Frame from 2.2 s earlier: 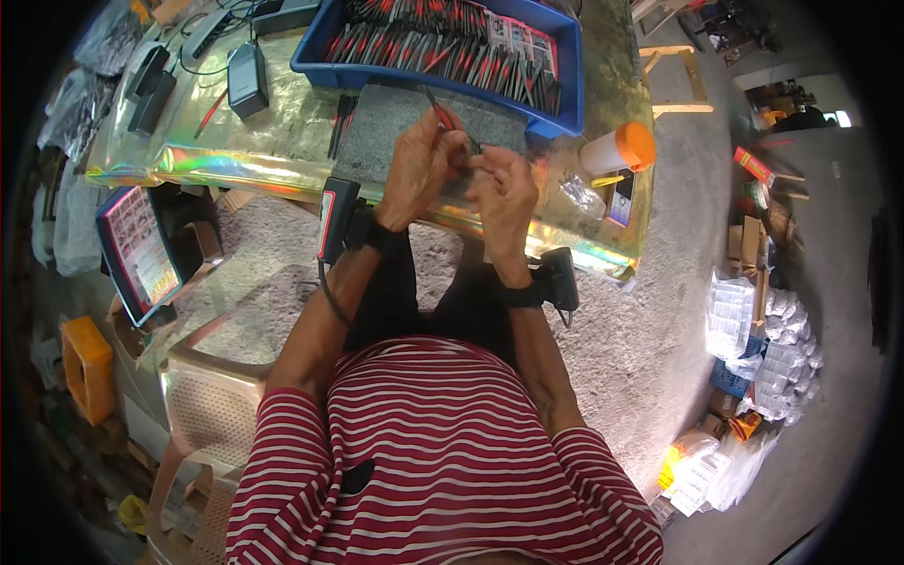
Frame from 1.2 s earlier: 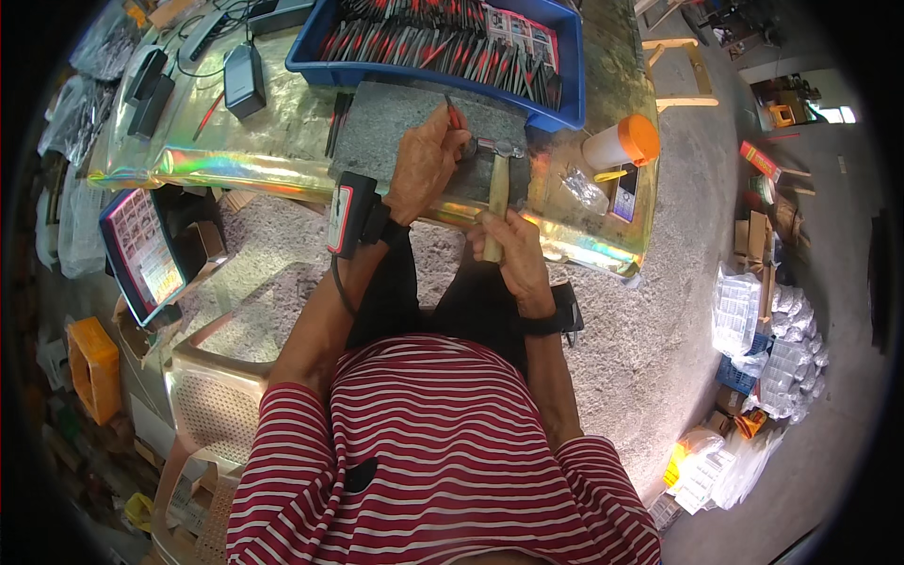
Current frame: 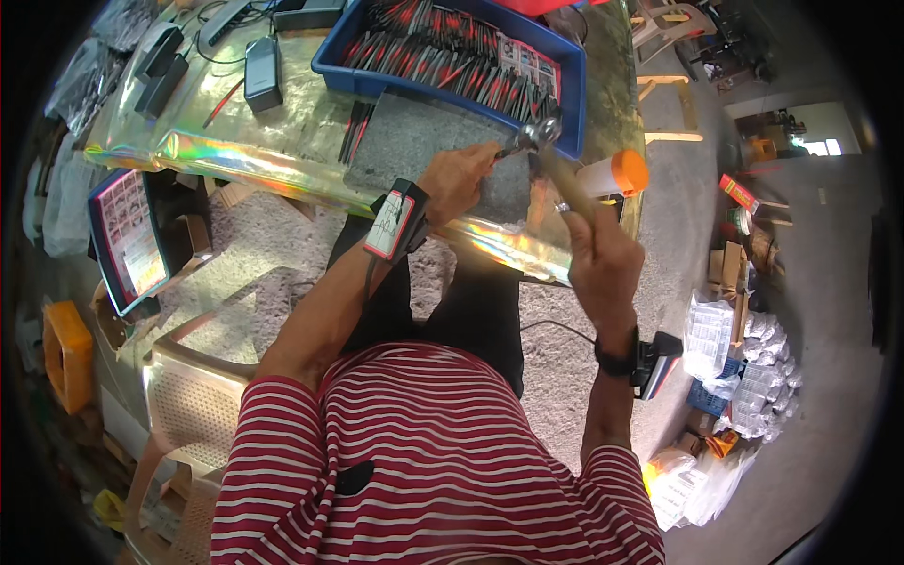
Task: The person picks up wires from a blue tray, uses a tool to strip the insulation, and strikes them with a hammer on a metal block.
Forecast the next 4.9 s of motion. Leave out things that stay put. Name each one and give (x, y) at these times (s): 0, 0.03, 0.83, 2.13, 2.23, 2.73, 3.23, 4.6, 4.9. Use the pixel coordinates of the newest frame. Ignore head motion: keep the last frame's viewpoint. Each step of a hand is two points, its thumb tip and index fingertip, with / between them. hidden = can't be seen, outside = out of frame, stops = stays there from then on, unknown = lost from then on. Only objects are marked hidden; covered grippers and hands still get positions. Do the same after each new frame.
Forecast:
wooden-handled ball-peen hammer: (561, 175) (566, 171) (553, 183) (516, 189) stops
red and black pen-like tool: (346, 134) (346, 134) (346, 134) (346, 134) (346, 134) (346, 134) (346, 134) (346, 124) (333, 119)
left hand: (477, 173)/(501, 140) (476, 173)/(500, 141) (477, 172)/(495, 152) (414, 60)/(400, 60) (408, 62)/(393, 63) (390, 49)/(387, 40) (326, 139)/(326, 131) (330, 135)/(326, 135) (316, 141)/(312, 137)
right hand: (574, 216)/(580, 210) (582, 214)/(588, 210) (561, 222)/(573, 218) (506, 221)/(503, 248) (515, 216)/(509, 247) (558, 205)/(557, 201) (556, 203)/(557, 199) (555, 199)/(552, 194) (558, 192)/(553, 190)

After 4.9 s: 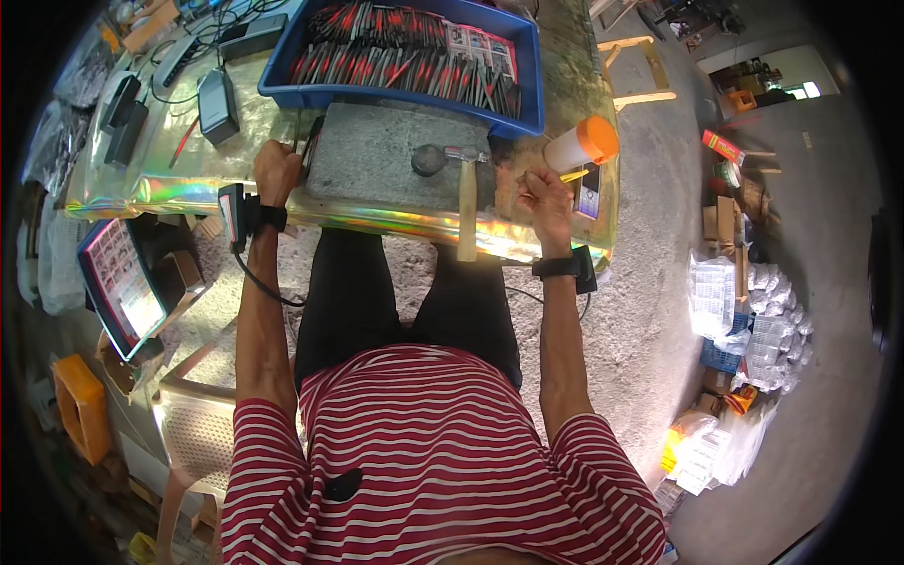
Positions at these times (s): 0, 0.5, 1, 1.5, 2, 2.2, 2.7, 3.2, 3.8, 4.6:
wooden-handled ball-peen hammer: (468, 194) (468, 194) (468, 194) (468, 194) (468, 194) (468, 194) (468, 194) (468, 194) (473, 191) (516, 151)
red and black pen-like tool: (297, 136) (311, 153) (394, 170) (397, 170) (403, 164) (399, 165) (406, 146) (423, 133) (425, 135) (451, 146)
left hand: (285, 159)/(281, 156) (326, 150)/(325, 146) (405, 177)/(415, 169) (407, 182)/(415, 173) (427, 185)/(427, 176) (426, 180)/(427, 179) (425, 158)/(425, 158) (433, 144)/(431, 146) (432, 148)/(429, 145) (441, 161)/(442, 150)
right hand: (531, 173)/(527, 172) (494, 184)/(488, 173) (457, 200)/(452, 183) (453, 209)/(450, 188) (452, 208)/(453, 191) (450, 208)/(453, 192) (442, 201)/(440, 181) (507, 214)/(503, 212) (475, 215)/(462, 219) (540, 195)/(538, 188)

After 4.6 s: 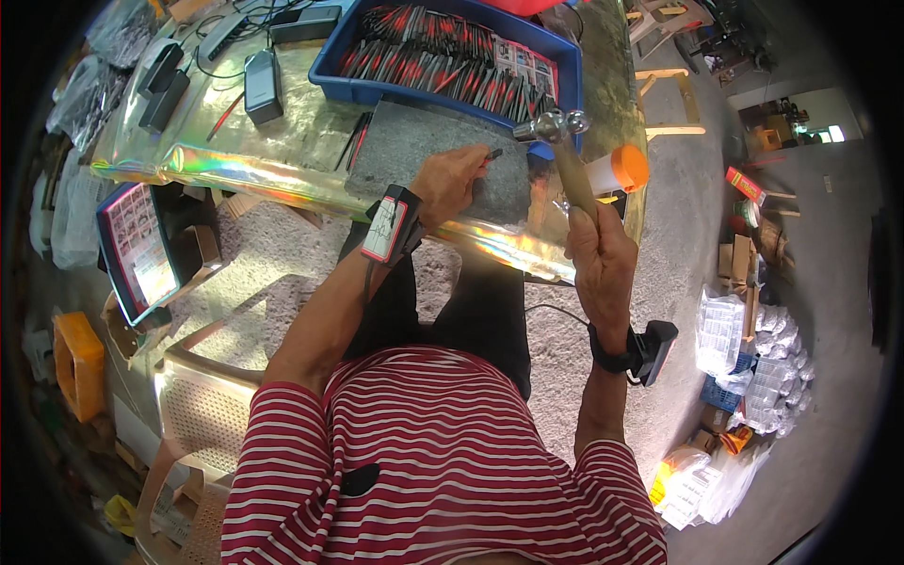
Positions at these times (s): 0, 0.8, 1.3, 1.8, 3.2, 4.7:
wooden-handled ball-peen hammer: (572, 172) (594, 160) (565, 181) (511, 203) (518, 193) (506, 217)
red and black pen-like tool: (489, 157) (490, 154) (494, 156) (464, 117) hidden hidden
left hand: (477, 170)/(480, 160) (478, 168)/(481, 155) (483, 169)/(478, 163) (470, 130)/(461, 126) (451, 88)/(433, 87) (333, 139)/(335, 131)
right hand: (573, 214)/(571, 208) (603, 213)/(600, 206) (565, 215)/(553, 226) (516, 216)/(494, 234) (501, 228)/(482, 249) (552, 227)/(544, 231)

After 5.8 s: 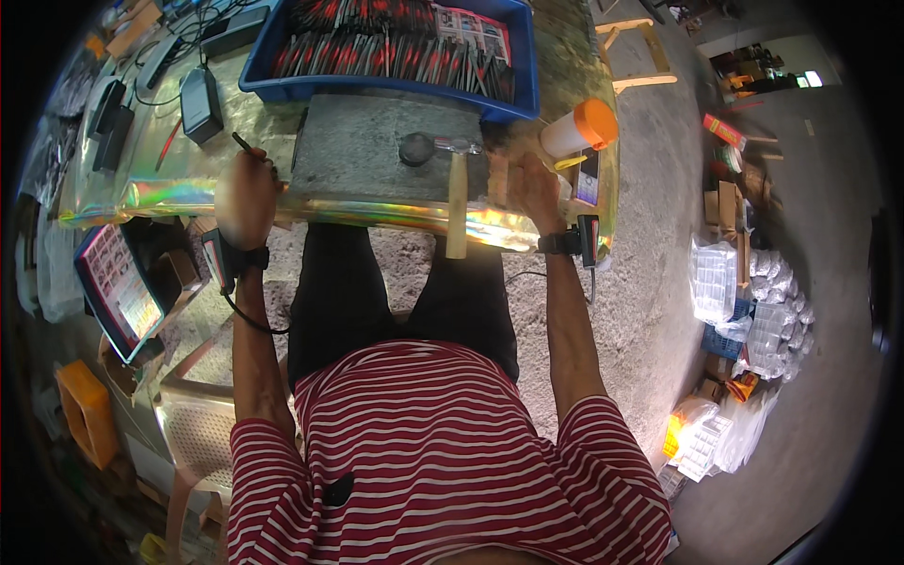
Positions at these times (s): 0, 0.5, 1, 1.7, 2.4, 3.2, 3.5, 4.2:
red and black pen-like tool: (250, 150) (225, 146) (322, 139) (387, 154) (382, 150) (377, 143) (389, 127) (400, 120)
left hand: (268, 162)/(268, 155) (248, 143)/(247, 138) (350, 147)/(348, 138) (404, 157)/(411, 146) (406, 162)/(413, 155) (408, 159)/(411, 161) (411, 138)/(410, 143) (416, 132)/(416, 135)
right hand: (519, 165)/(522, 166) (533, 159)/(537, 161) (532, 163)/(529, 162) (455, 186)/(449, 169) (449, 189)/(451, 178) (431, 186)/(436, 176) (440, 177)/(442, 158) (472, 212)/(457, 229)

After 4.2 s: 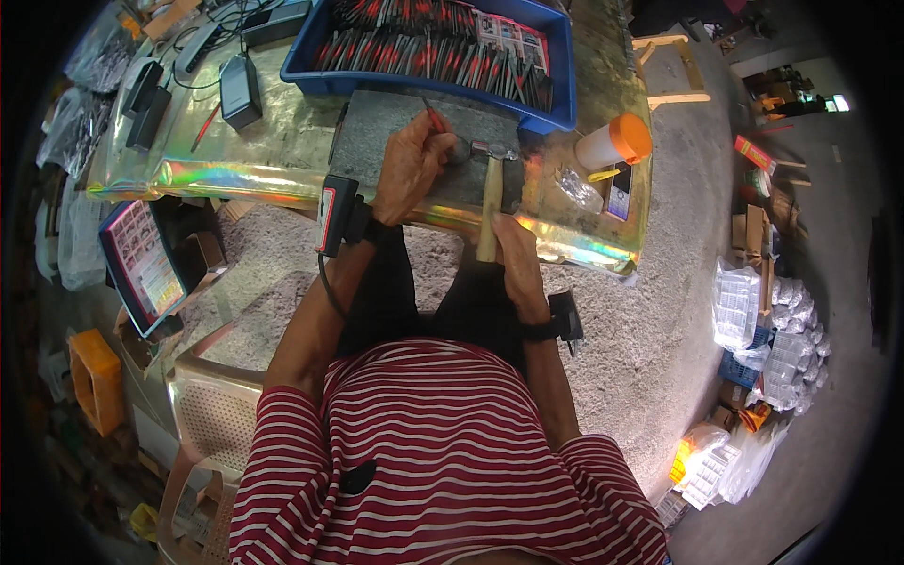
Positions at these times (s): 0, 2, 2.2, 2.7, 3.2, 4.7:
wooden-handled ball-peen hammer: (493, 192) (556, 133) (516, 161) (513, 177) (496, 181) (481, 183)
red and black pen-like tool: (438, 121) (474, 134) (482, 135) (478, 136) hidden hidden
left hand: (452, 135)/(453, 138) (455, 158)/(472, 131) (454, 156)/(474, 131) (465, 150)/(467, 139) (421, 45)/(413, 40) (328, 140)/(322, 133)
right hand: (503, 217)/(487, 233) (597, 192)/(591, 187) (574, 202)/(579, 199) (533, 194)/(516, 214) (503, 208)/(484, 228) (555, 188)/(566, 188)

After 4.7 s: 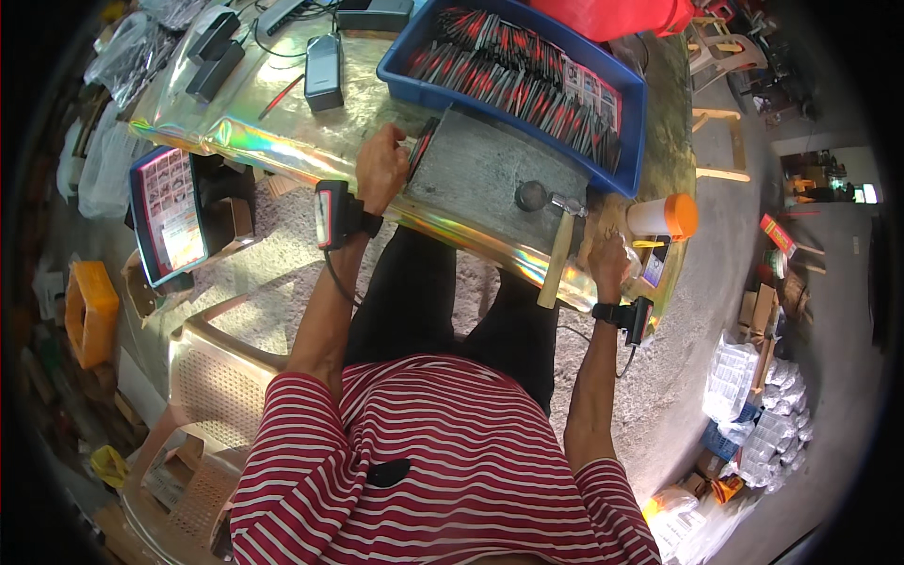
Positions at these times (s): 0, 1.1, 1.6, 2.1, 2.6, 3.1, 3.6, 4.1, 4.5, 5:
red and black pen-like tool: (421, 147) (413, 128) (410, 137) (529, 217) (542, 228) (533, 211) (532, 196) (549, 181) (541, 169) (542, 166)
left hand: (402, 146)/(398, 138) (402, 139)/(399, 124) (412, 136)/(413, 122) (518, 201)/(527, 204) (524, 207)/(547, 211) (534, 212)/(529, 200) (547, 204)/(548, 204) (547, 190)/(549, 190) (537, 168)/(537, 170) (536, 172)/(535, 175)
right hand: (597, 242)/(607, 244) (601, 243)/(602, 243) (597, 236)/(594, 234) (576, 243)/(571, 240) (583, 250)/(578, 244) (579, 243)/(574, 242) (567, 234)/(562, 238) (560, 224)/(550, 208) (587, 250)/(581, 232) (579, 283)/(574, 270)

